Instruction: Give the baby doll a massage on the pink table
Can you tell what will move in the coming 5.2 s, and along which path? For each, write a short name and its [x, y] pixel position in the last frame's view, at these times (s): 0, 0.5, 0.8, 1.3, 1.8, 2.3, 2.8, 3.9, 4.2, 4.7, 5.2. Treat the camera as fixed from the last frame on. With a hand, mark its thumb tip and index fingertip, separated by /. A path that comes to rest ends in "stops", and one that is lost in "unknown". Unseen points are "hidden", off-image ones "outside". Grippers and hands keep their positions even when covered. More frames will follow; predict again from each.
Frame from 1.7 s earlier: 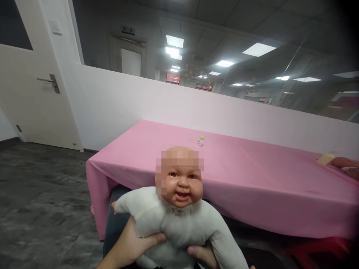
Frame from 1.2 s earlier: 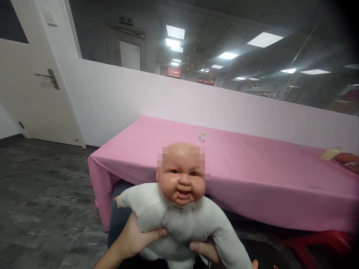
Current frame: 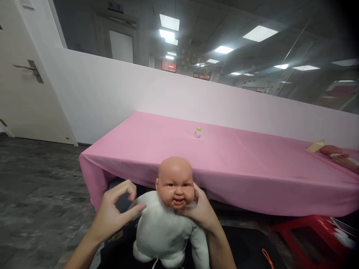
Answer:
left hand: [144, 201]/[138, 204] [168, 210]/[168, 204] [166, 212]/[167, 204] [159, 215]/[162, 211] [161, 215]/[163, 211] [164, 219]/[165, 206] [164, 215]/[163, 209] [156, 234]/[163, 203] [156, 232]/[164, 202] stops
right hand: [176, 213]/[179, 180] [169, 217]/[170, 202] [168, 218]/[167, 205] [164, 215]/[166, 207] [164, 214]/[167, 210] [167, 217]/[169, 208] [165, 217]/[166, 210] [168, 222]/[167, 209] stops

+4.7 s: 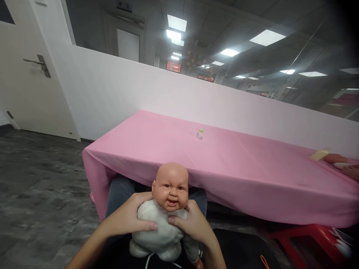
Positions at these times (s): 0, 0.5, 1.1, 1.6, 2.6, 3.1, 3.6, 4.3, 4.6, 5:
left hand: [157, 230]/[165, 201] [157, 229]/[164, 200] [158, 227]/[163, 201] [157, 222]/[163, 197] [157, 230]/[163, 202] [151, 234]/[161, 200] [149, 232]/[157, 206] [150, 235]/[158, 207] [144, 234]/[155, 200] [128, 224]/[144, 194]
right hand: [168, 220]/[168, 207] [167, 220]/[167, 207] [168, 217]/[168, 206] [168, 214]/[167, 207] [167, 222]/[168, 206] [165, 227]/[166, 207] [166, 227]/[168, 205] [172, 236]/[170, 208] [182, 234]/[178, 199] [191, 229]/[187, 200]

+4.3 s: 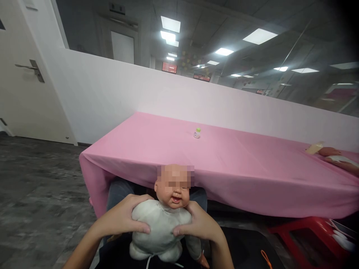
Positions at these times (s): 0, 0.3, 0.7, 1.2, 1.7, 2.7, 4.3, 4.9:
baby doll in white bodysuit: [163, 217] [161, 215] [163, 211] [163, 205] [168, 195] [161, 203] [169, 199] [167, 200]
left hand: [151, 235]/[158, 207] [145, 235]/[155, 201] [129, 227]/[144, 195] [132, 206]/[142, 183] [124, 197]/[137, 182] [125, 200]/[135, 189] unknown
right hand: [173, 236]/[170, 208] [182, 233]/[178, 199] [191, 228]/[187, 200] [198, 214]/[191, 192] [212, 198]/[211, 191] [209, 206]/[201, 201] [208, 185]/[208, 196] [216, 202]/[204, 199]

